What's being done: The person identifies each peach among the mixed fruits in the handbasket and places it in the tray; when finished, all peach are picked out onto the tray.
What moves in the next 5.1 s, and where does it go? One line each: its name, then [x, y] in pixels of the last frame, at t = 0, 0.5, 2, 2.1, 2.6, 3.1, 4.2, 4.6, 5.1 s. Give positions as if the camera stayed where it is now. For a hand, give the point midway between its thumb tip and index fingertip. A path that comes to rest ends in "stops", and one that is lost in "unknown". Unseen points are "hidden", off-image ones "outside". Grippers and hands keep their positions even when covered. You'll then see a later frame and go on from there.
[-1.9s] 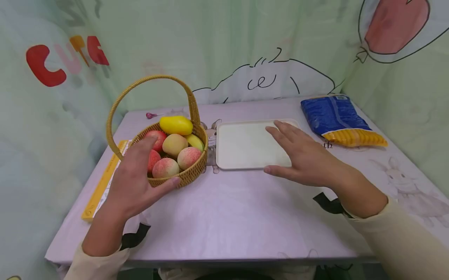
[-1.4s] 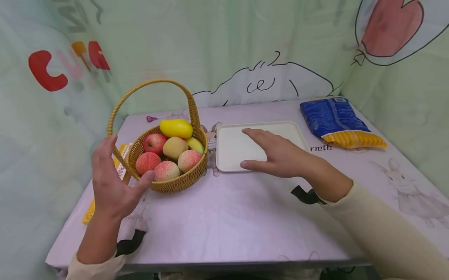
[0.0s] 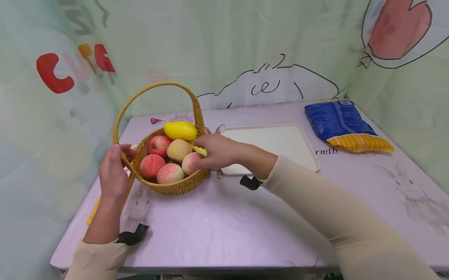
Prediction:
pale pink-and-cream peach: [192, 163] [190, 164] [188, 158] [191, 155] [208, 137] [225, 126] [226, 128] [226, 128] [225, 132]
right hand: [203, 161] [200, 161] [197, 159] [198, 155] [214, 136] [230, 126] [237, 127] stops

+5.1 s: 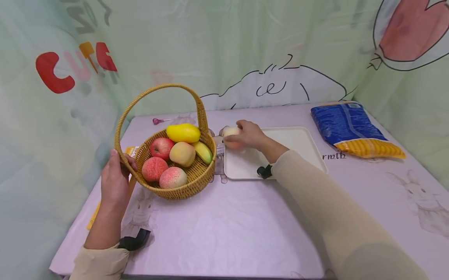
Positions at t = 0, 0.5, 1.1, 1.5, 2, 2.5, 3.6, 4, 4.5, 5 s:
pale pink-and-cream peach: [232, 138] [233, 140] [236, 148] stops
right hand: [242, 131] [243, 126] [235, 123] [218, 130] [201, 136] [192, 138] [185, 150] [184, 152] [192, 158] [193, 156]

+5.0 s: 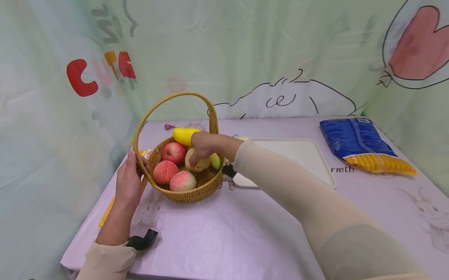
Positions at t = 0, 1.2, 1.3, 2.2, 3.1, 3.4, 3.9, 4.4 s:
round pale yellow pear: [197, 159] [206, 150] [210, 148] [246, 136] [268, 133] [269, 138] [268, 142] [268, 144]
right hand: [204, 161] [212, 147] [216, 144] [253, 130] [275, 128] [277, 132] [275, 136] [276, 137]

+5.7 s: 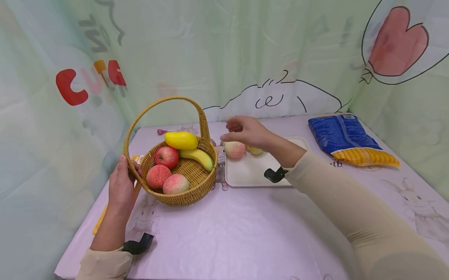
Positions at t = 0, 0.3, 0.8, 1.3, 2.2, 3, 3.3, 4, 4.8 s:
pink-and-cream peach: [176, 184] [176, 184] [176, 184] [176, 184] [176, 184] [175, 184] [176, 184] [181, 171] [191, 153]
right hand: [234, 131] [222, 134] [206, 139] [193, 153] [184, 176] [181, 184] [185, 184] [190, 172] [199, 151]

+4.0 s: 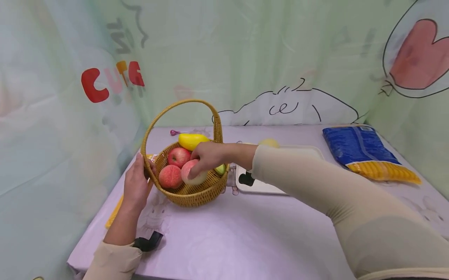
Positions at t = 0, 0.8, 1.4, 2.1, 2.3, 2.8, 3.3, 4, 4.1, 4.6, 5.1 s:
pink-and-cream peach: [194, 173] [205, 156] [221, 146] [240, 149] [244, 156] [248, 169] [247, 171] [246, 166] stops
right hand: [202, 173] [212, 154] [229, 143] [248, 146] [252, 152] [255, 166] [254, 165] [257, 151] [256, 149] [246, 149] [232, 153]

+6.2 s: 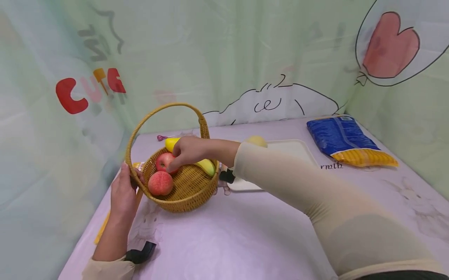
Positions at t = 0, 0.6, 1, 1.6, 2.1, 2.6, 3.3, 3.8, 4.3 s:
reddish-pink peach: [161, 184] [161, 184] [161, 183] [161, 184] [161, 185] [161, 185] [162, 172] [169, 165] [181, 156]
right hand: [184, 167] [172, 174] [169, 178] [170, 181] [170, 184] [170, 184] [172, 171] [179, 163] [191, 154]

